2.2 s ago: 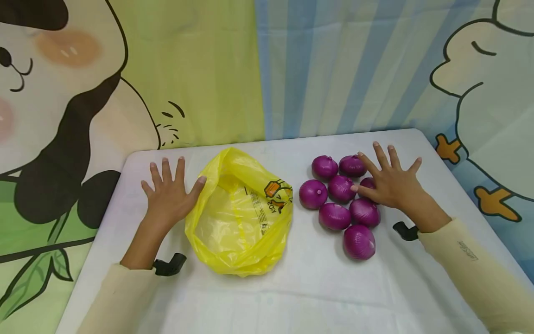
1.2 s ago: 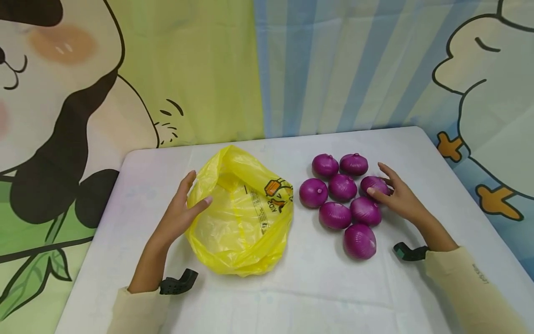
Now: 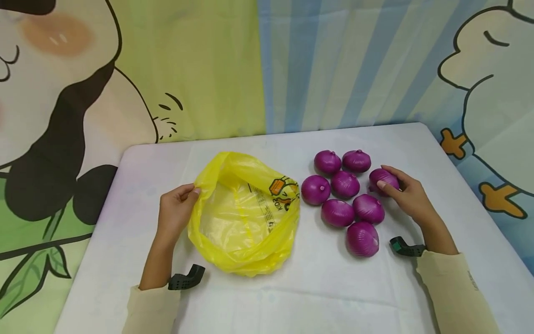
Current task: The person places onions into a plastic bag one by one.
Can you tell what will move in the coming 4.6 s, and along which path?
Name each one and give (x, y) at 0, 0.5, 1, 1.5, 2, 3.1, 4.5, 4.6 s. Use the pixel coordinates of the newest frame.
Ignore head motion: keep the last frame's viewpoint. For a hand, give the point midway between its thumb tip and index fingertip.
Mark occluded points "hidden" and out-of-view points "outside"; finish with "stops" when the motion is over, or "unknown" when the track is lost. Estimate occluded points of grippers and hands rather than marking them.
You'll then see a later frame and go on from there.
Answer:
purple onion: (384, 182) (374, 174) (353, 166) (326, 162) (305, 165) (250, 173) (230, 204) (228, 211)
right hand: (381, 174) (369, 166) (347, 159) (320, 155) (297, 158) (241, 165) (225, 188) (226, 188)

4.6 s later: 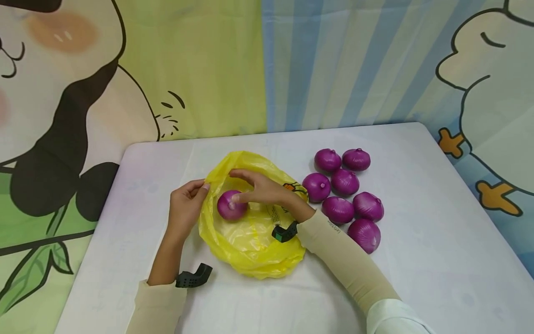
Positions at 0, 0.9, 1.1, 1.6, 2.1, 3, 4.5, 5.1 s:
purple onion: (366, 235) (366, 235) (366, 235) (366, 235) (366, 235) (366, 235) (363, 245) (359, 249)
right hand: (228, 186) (232, 180) (234, 181) (245, 193) (269, 195) (320, 217) (355, 237) (352, 246)

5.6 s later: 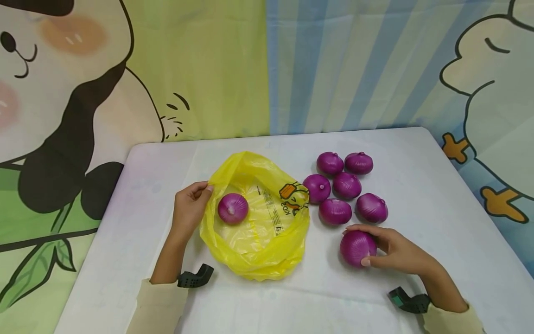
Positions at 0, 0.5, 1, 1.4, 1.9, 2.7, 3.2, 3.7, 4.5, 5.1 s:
purple onion: (358, 249) (349, 242) (334, 233) (330, 224) (324, 216) (305, 196) (290, 185) (281, 182) (257, 177) (254, 184)
right hand: (353, 245) (345, 240) (330, 228) (326, 221) (320, 211) (300, 191) (286, 181) (276, 178) (253, 170) (248, 180)

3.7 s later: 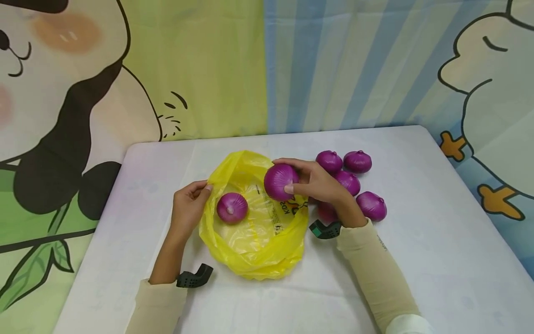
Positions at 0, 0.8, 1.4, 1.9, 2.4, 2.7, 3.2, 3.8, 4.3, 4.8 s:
purple onion: (281, 182) (257, 177) (254, 184) (252, 189) (258, 209) stops
right hand: (275, 177) (252, 169) (247, 179) (244, 184) (245, 186) (245, 187) (254, 180) (273, 180) (293, 187) (310, 196)

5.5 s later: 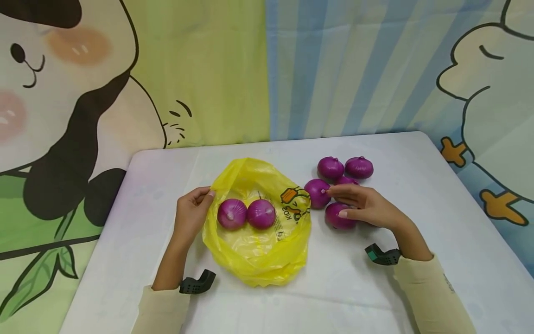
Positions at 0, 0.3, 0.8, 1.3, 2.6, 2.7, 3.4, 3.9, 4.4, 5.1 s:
purple onion: (339, 216) (339, 216) (336, 219) (333, 223) (329, 218) (328, 217) (315, 210) (303, 205) (293, 201) (280, 193)
right hand: (334, 202) (333, 203) (327, 210) (321, 213) (319, 215) (319, 214) (306, 208) (293, 203) (282, 198) (268, 189)

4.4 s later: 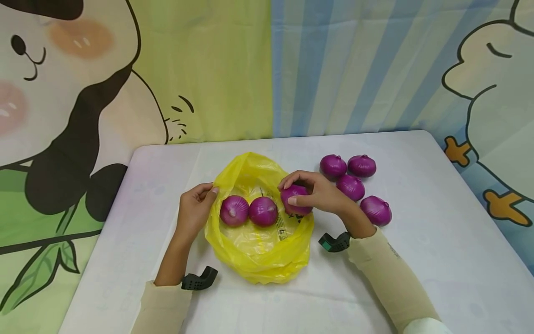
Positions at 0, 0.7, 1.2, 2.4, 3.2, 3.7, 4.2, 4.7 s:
purple onion: (296, 199) (283, 191) (274, 184) (259, 192) stops
right hand: (285, 196) (270, 186) (261, 176) (262, 181) (268, 183) (286, 173) (305, 163) (305, 168)

